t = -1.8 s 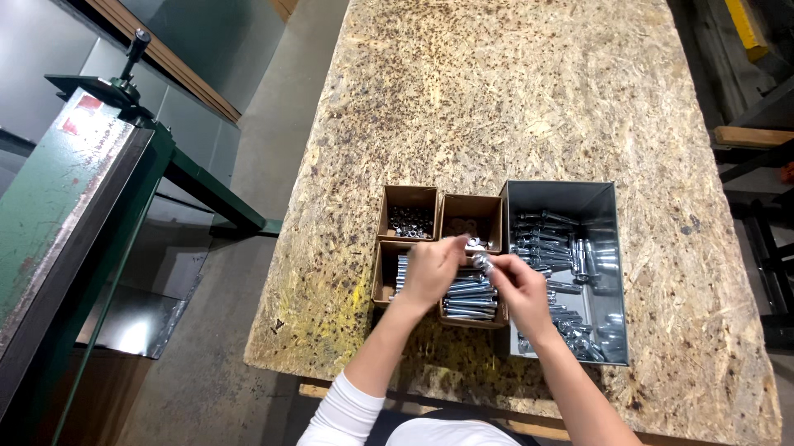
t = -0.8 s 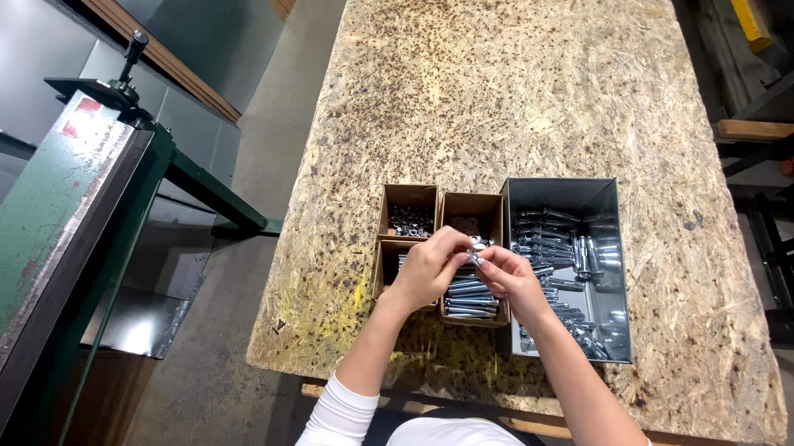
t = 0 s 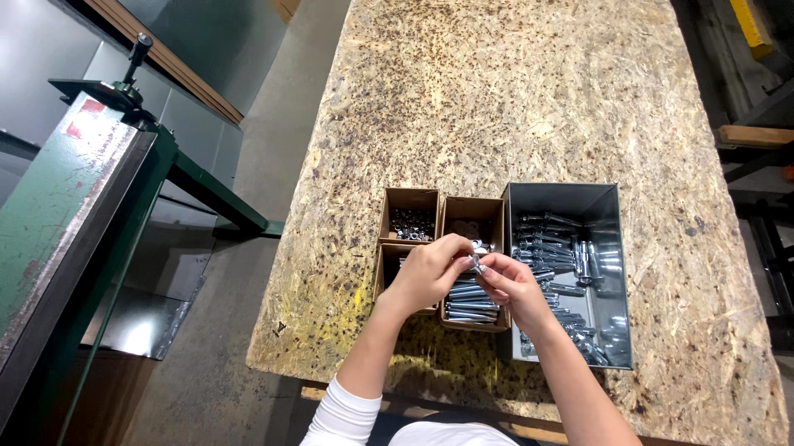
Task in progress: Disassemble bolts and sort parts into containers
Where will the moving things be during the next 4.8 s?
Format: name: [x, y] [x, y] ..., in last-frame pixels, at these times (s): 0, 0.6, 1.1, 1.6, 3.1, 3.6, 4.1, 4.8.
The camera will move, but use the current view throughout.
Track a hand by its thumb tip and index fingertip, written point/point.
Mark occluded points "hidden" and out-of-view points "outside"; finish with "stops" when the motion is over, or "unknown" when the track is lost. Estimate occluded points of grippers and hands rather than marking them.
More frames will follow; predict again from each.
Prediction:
steel anchor bolt: [478, 266] [479, 264] [485, 264] [492, 263] [505, 249] [487, 262] [525, 263] hidden
metal sleeve: hidden hidden hidden hidden [506, 250] [434, 258] [410, 299] [420, 304]
left hand: [468, 259]/[472, 255] [469, 256]/[473, 247] [420, 221]/[419, 234] [422, 228]/[422, 223] [499, 234]/[506, 216] [420, 256]/[421, 253] [405, 303]/[405, 302] [406, 297]/[410, 300]
right hand: [484, 269]/[474, 267] [481, 265]/[477, 263] [483, 274]/[485, 258] [491, 271]/[493, 258] [508, 260]/[503, 241] [489, 272]/[483, 258] [527, 280]/[525, 264] [473, 301]/[472, 300]

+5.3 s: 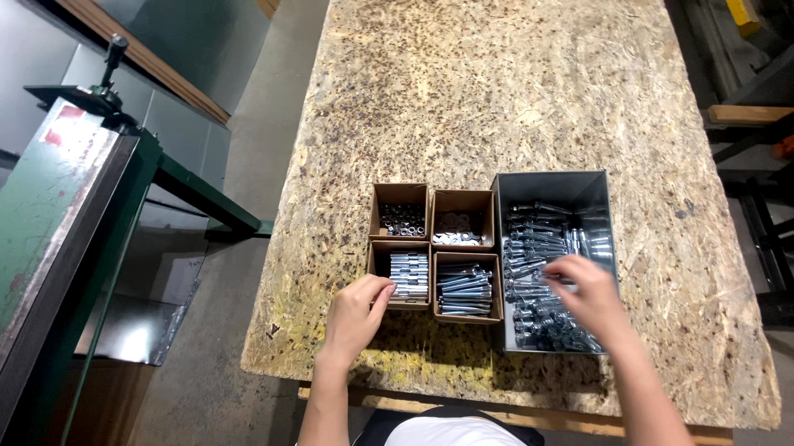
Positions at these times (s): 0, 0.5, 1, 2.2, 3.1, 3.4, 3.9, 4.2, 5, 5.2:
steel anchor bolt: hidden hidden [581, 335] [547, 297] [473, 264] [472, 256] [475, 256] [479, 251] stops
small hex nut: hidden hidden hidden hidden [466, 261] [467, 258] [469, 253] [470, 250] [469, 244] hidden
left hand: [391, 290]/[394, 285] [444, 286]/[450, 288] [513, 306]/[514, 317] [541, 289]/[545, 269] [457, 241]/[453, 271] [460, 241]/[450, 254] [462, 243]/[454, 251] [465, 251]/[467, 242] [469, 244]/[466, 230] [465, 244]/[464, 240]
right hand: [545, 287]/[541, 276] [583, 339]/[579, 322] [573, 345]/[573, 321] [543, 279]/[547, 250] [476, 264]/[470, 261] [472, 262]/[470, 252] [479, 264]/[475, 253] [485, 259]/[480, 249] [480, 255]/[478, 244] [476, 257]/[475, 245]

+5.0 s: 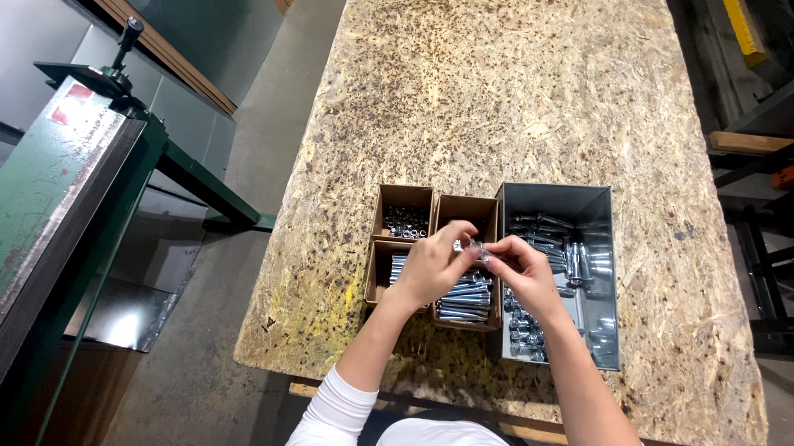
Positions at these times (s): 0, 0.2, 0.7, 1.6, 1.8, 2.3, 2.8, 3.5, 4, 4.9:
steel anchor bolt: [485, 254] [488, 256] [480, 257] [484, 238] [491, 225] [485, 224] [506, 232] [508, 239] [468, 254] [472, 291]
metal sleeve: hidden hidden hidden hidden hidden hidden hidden [504, 236] [441, 246] [406, 280]
small hex nut: [476, 249] hidden hidden [407, 198] hidden hidden hidden hidden hidden hidden
flat metal washer: hidden hidden hidden [479, 233] [486, 219] [479, 220] [496, 225] hidden hidden hidden
left hand: [477, 249]/[475, 235] [473, 248]/[471, 245] [472, 225]/[457, 250] [421, 200]/[414, 202] [410, 209]/[409, 207] [450, 209]/[452, 206] [486, 218]/[495, 205] [491, 210]/[497, 208] [427, 246]/[422, 241] [399, 284]/[399, 282]
right hand: [486, 260]/[485, 249] [481, 262]/[482, 250] [472, 258]/[470, 247] [488, 242]/[481, 234] [496, 229]/[490, 219] [488, 228]/[482, 219] [506, 232]/[498, 226] [510, 233]/[499, 222] [471, 239]/[462, 249] [477, 301]/[473, 294]

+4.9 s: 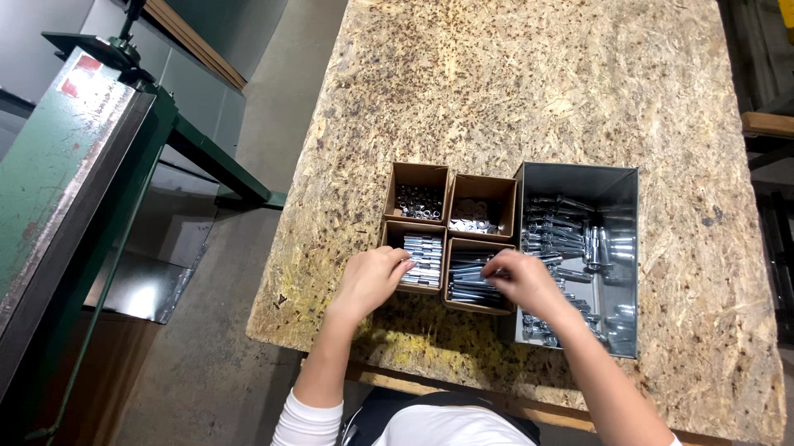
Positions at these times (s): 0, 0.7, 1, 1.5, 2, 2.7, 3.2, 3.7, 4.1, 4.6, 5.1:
steel anchor bolt: hidden hidden hidden hidden [574, 260] [499, 254] [491, 250] [473, 233] [460, 225] [454, 218] [458, 202]
small hex nut: hidden hidden hidden hidden hidden hidden hidden [467, 229] [455, 223] [455, 211] [454, 199]
left hand: [409, 266]/[410, 265] [431, 270]/[432, 269] [457, 267]/[463, 267] [480, 261]/[487, 265] [490, 276]/[494, 269] [492, 251]/[494, 245] [481, 241]/[478, 243] [461, 231]/[468, 224] [452, 224]/[458, 215] [444, 194]/[435, 220] [451, 201]/[459, 184]
right hand: [489, 285]/[485, 278] [502, 291]/[499, 290] [583, 270]/[580, 261] [570, 280]/[562, 266] [567, 281]/[564, 263] [497, 262]/[489, 251] [487, 255]/[481, 246] [470, 245]/[462, 241] [463, 230]/[453, 223] [452, 221]/[447, 209] [458, 206]/[457, 204]

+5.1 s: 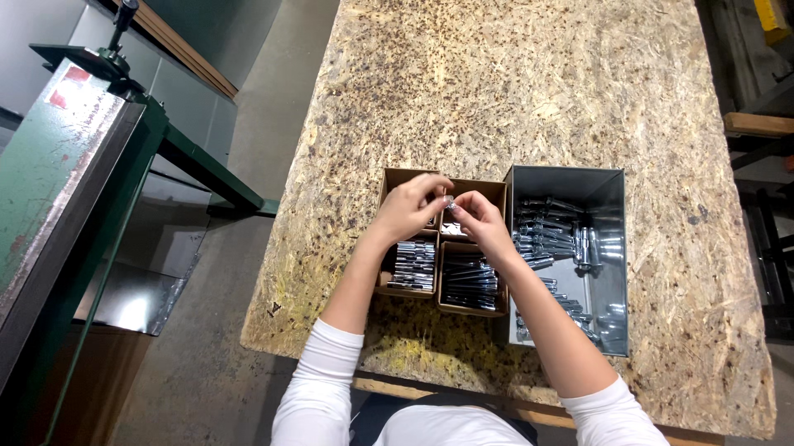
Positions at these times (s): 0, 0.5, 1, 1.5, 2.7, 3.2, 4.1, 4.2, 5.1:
steel anchor bolt: [452, 204] [453, 203] [453, 200] [456, 201] [488, 207] [535, 216] [458, 246] [454, 254] [484, 256]
metal sleeve: hidden hidden hidden hidden hidden [535, 218] [450, 245] [444, 252] [414, 263]
flat metal washer: hidden hidden hidden [453, 197] [484, 201] hidden hidden hidden hidden
left hand: [445, 203]/[452, 187] [442, 185]/[437, 207] [449, 190]/[462, 181] [437, 174]/[424, 186] [484, 199]/[491, 187] [463, 221]/[467, 220] [445, 246]/[441, 247] [443, 252]/[438, 251] [408, 263]/[404, 264]
right hand: [452, 208]/[451, 206] [446, 205]/[454, 197] [453, 204]/[454, 199] [454, 208]/[460, 200] [488, 209]/[488, 199] [537, 223]/[537, 211] [451, 260]/[452, 243] [448, 263]/[445, 248] [495, 266]/[487, 251]

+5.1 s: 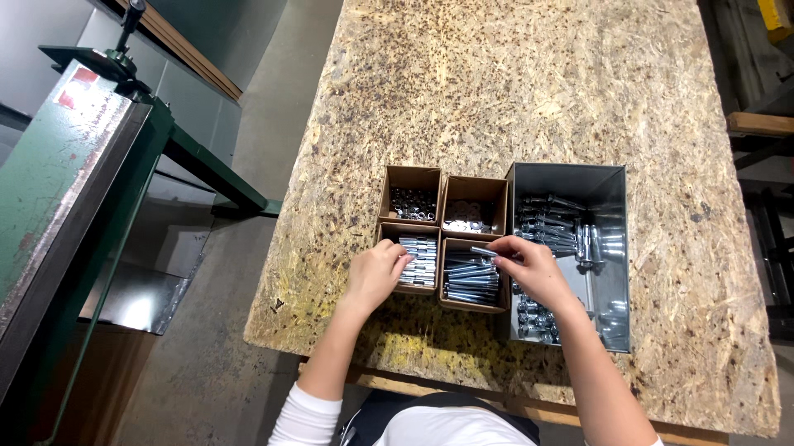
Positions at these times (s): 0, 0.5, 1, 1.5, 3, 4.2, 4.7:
steel anchor bolt: hidden hidden hidden hidden [551, 282] [478, 270] [483, 260]
left hand: [409, 259]/[406, 260] [428, 268]/[431, 277] [427, 269]/[431, 278] [469, 277]/[472, 280] [472, 285]/[479, 280] [465, 253]/[455, 278] [471, 257]/[471, 248]
right hand: [496, 261]/[488, 247] [473, 260]/[471, 260] [522, 235]/[520, 237] [566, 297]/[561, 289] [544, 288]/[543, 279] [474, 276]/[472, 266] [479, 268]/[479, 259]

